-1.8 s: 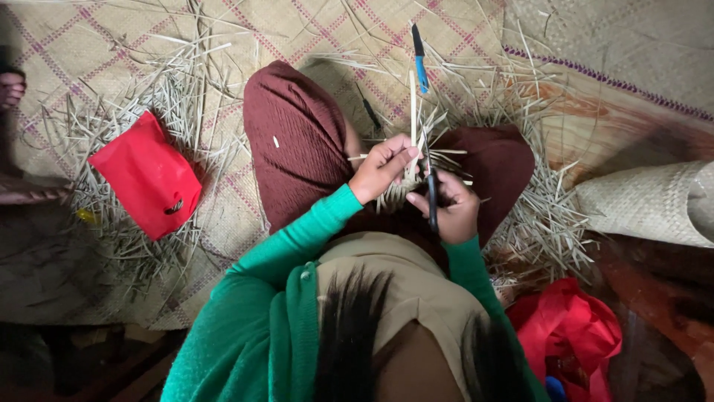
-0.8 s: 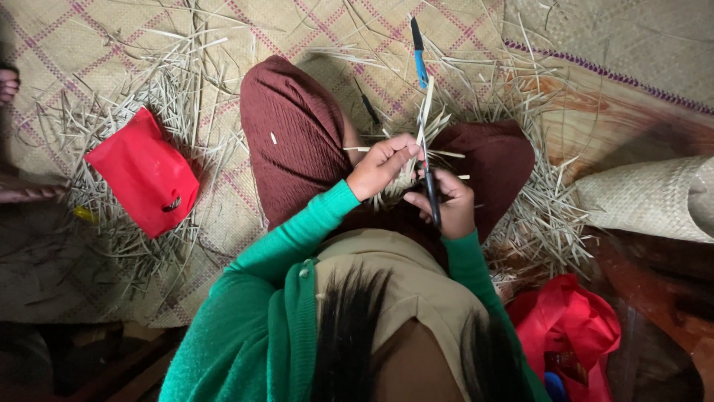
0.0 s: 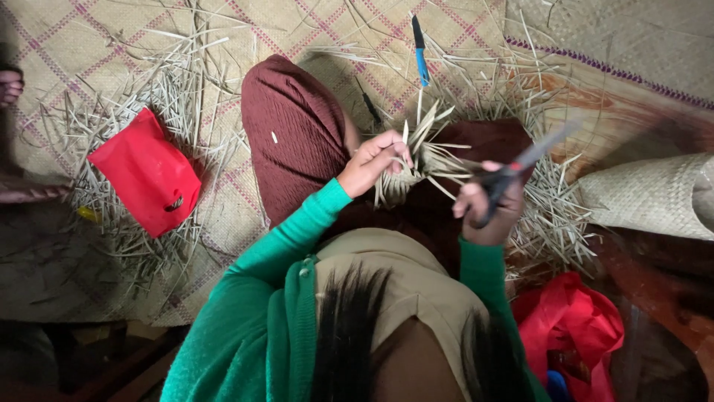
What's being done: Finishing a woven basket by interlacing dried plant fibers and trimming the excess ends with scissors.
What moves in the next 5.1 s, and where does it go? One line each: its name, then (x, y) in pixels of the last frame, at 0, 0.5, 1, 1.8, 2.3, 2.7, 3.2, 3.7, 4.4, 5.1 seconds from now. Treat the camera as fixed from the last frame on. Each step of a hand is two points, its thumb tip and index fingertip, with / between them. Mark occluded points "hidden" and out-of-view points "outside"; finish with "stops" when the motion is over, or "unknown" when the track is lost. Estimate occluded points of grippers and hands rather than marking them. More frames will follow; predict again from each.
black-handled scissors: (514, 168) (484, 156) (450, 151) (444, 137) (442, 137) (440, 137) (444, 138) (446, 140) (428, 160) (429, 154)
left hand: (398, 146)/(407, 156) (384, 140)/(392, 154) (413, 174)/(402, 163) (378, 165)/(390, 166) (386, 167)/(387, 162) (390, 166)/(391, 166) (395, 159)/(398, 157) (399, 165)/(393, 167) (406, 169)/(411, 163) (404, 150)/(401, 136)
right hand: (468, 184)/(491, 165) (448, 176)/(471, 157) (420, 169)/(442, 151) (417, 160)/(436, 139) (417, 159)/(436, 137) (414, 160)/(433, 137) (419, 159)/(436, 139) (422, 163)/(439, 141) (414, 181)/(432, 152) (416, 180)/(429, 159)

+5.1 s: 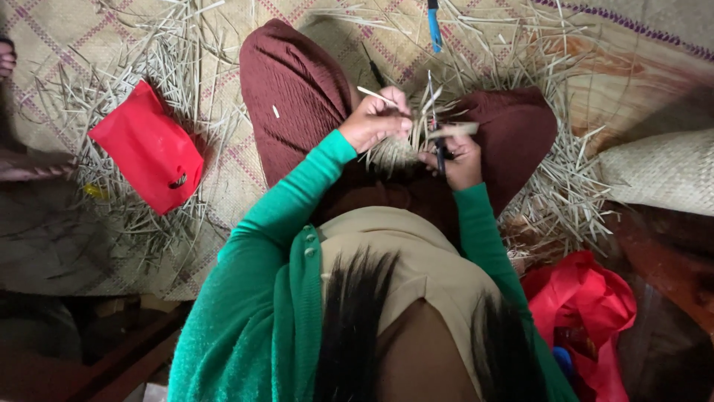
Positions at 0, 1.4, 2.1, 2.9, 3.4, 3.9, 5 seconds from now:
black-handled scissors: (436, 127) (439, 128) (455, 150) (453, 141) (441, 158) (440, 158) (434, 157)
left hand: (410, 123)/(406, 108) (420, 141)/(420, 140) (424, 135)/(419, 137) (425, 138)/(421, 138) (428, 132)/(419, 130) (428, 129)/(423, 130) (423, 122)/(420, 125)
right hand: (423, 156)/(437, 132) (421, 154)/(436, 132) (441, 185)/(456, 157) (432, 169)/(448, 147) (425, 186)/(442, 163) (422, 182)/(443, 160) (416, 179)/(433, 160)

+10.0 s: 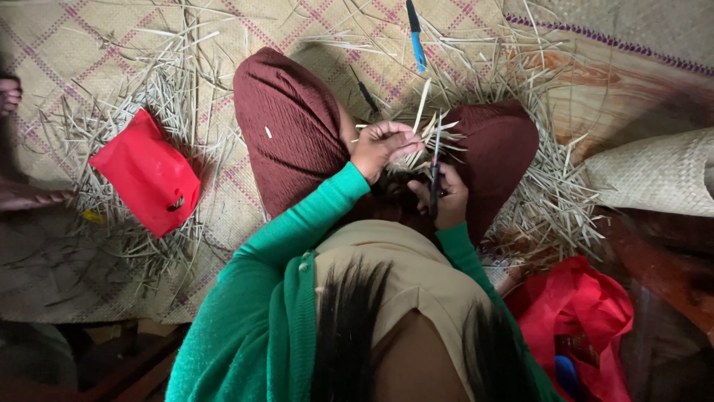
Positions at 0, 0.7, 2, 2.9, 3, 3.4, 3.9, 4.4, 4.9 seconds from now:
black-handled scissors: (435, 165) (424, 164) (425, 162) (480, 151) (498, 146) (447, 131) (418, 134) (423, 137) (483, 115)
small woven fiber basket: (411, 154) (410, 149) (409, 149) (405, 139) (404, 139) (376, 138) (391, 124) (398, 126) (397, 132)
left hand: (411, 134)/(410, 131) (413, 132)/(414, 132) (417, 138)/(416, 135) (384, 122)/(385, 121) (374, 118)/(375, 117) (342, 103)/(345, 103) (368, 110)/(354, 95) (396, 133)/(393, 118) (404, 133)/(399, 126)
right hand: (411, 183)/(428, 166) (404, 184)/(420, 169) (403, 183)/(418, 166) (446, 170)/(466, 151) (463, 163)/(487, 145) (417, 157)/(442, 130) (400, 134)/(415, 129) (405, 136)/(417, 134) (442, 138)/(475, 117)

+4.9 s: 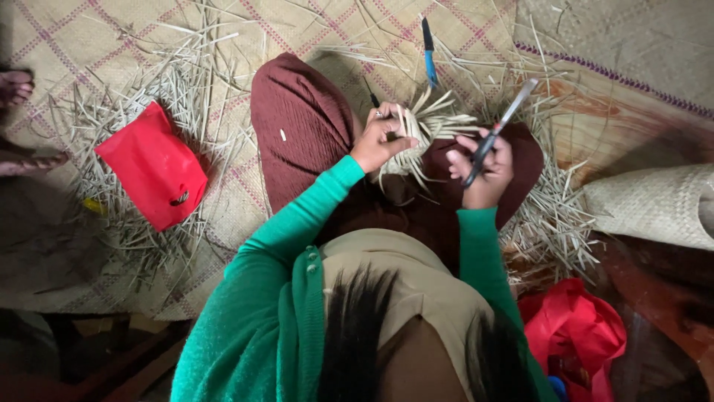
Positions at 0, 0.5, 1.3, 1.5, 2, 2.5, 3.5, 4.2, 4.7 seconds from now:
black-handled scissors: (494, 133) (460, 143) (484, 156) (499, 164) (509, 152) (450, 174) (415, 157) (415, 156) (420, 148)
small woven fiber basket: (411, 143) (422, 144) (419, 143) (406, 133) (365, 98) (347, 81) (378, 101) (383, 105) (387, 108)
left hand: (417, 145)/(412, 138) (415, 158)/(417, 157) (424, 156)/(425, 131) (420, 156)/(422, 154) (393, 120)/(354, 80) (325, 68)/(334, 57) (389, 103)/(371, 85) (397, 114)/(373, 88) (403, 129)/(367, 93)
right hand: (453, 152)/(486, 134) (427, 160)/(447, 138) (422, 177)/(458, 155) (435, 179)/(470, 163) (459, 162)/(484, 145) (423, 206)/(433, 176) (390, 183)/(405, 162) (390, 183)/(404, 161) (397, 174)/(406, 161)

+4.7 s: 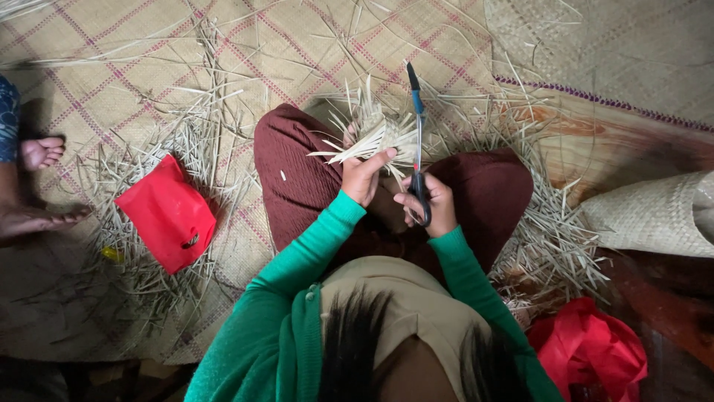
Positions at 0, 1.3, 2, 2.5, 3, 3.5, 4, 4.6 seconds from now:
black-handled scissors: (417, 171) (436, 174) (417, 181) (416, 181) (416, 192) (415, 187) (415, 184) (438, 174)
small woven fiber basket: (382, 136) (379, 141) (381, 154) (378, 154) (375, 157) (376, 161) (376, 164) (375, 148)
left hand: (398, 154)/(362, 125) (370, 163)/(363, 124) (367, 172)/(371, 119) (363, 171)/(367, 122) (356, 169)/(362, 128) (354, 172)/(370, 128) (358, 172)/(368, 130) (368, 158)/(366, 112)
right hand: (398, 196)/(405, 184) (426, 195)/(417, 187) (410, 208)/(404, 200) (406, 209)/(403, 201) (413, 219)/(404, 212) (408, 217)/(404, 207) (413, 212)/(401, 206) (421, 194)/(416, 189)

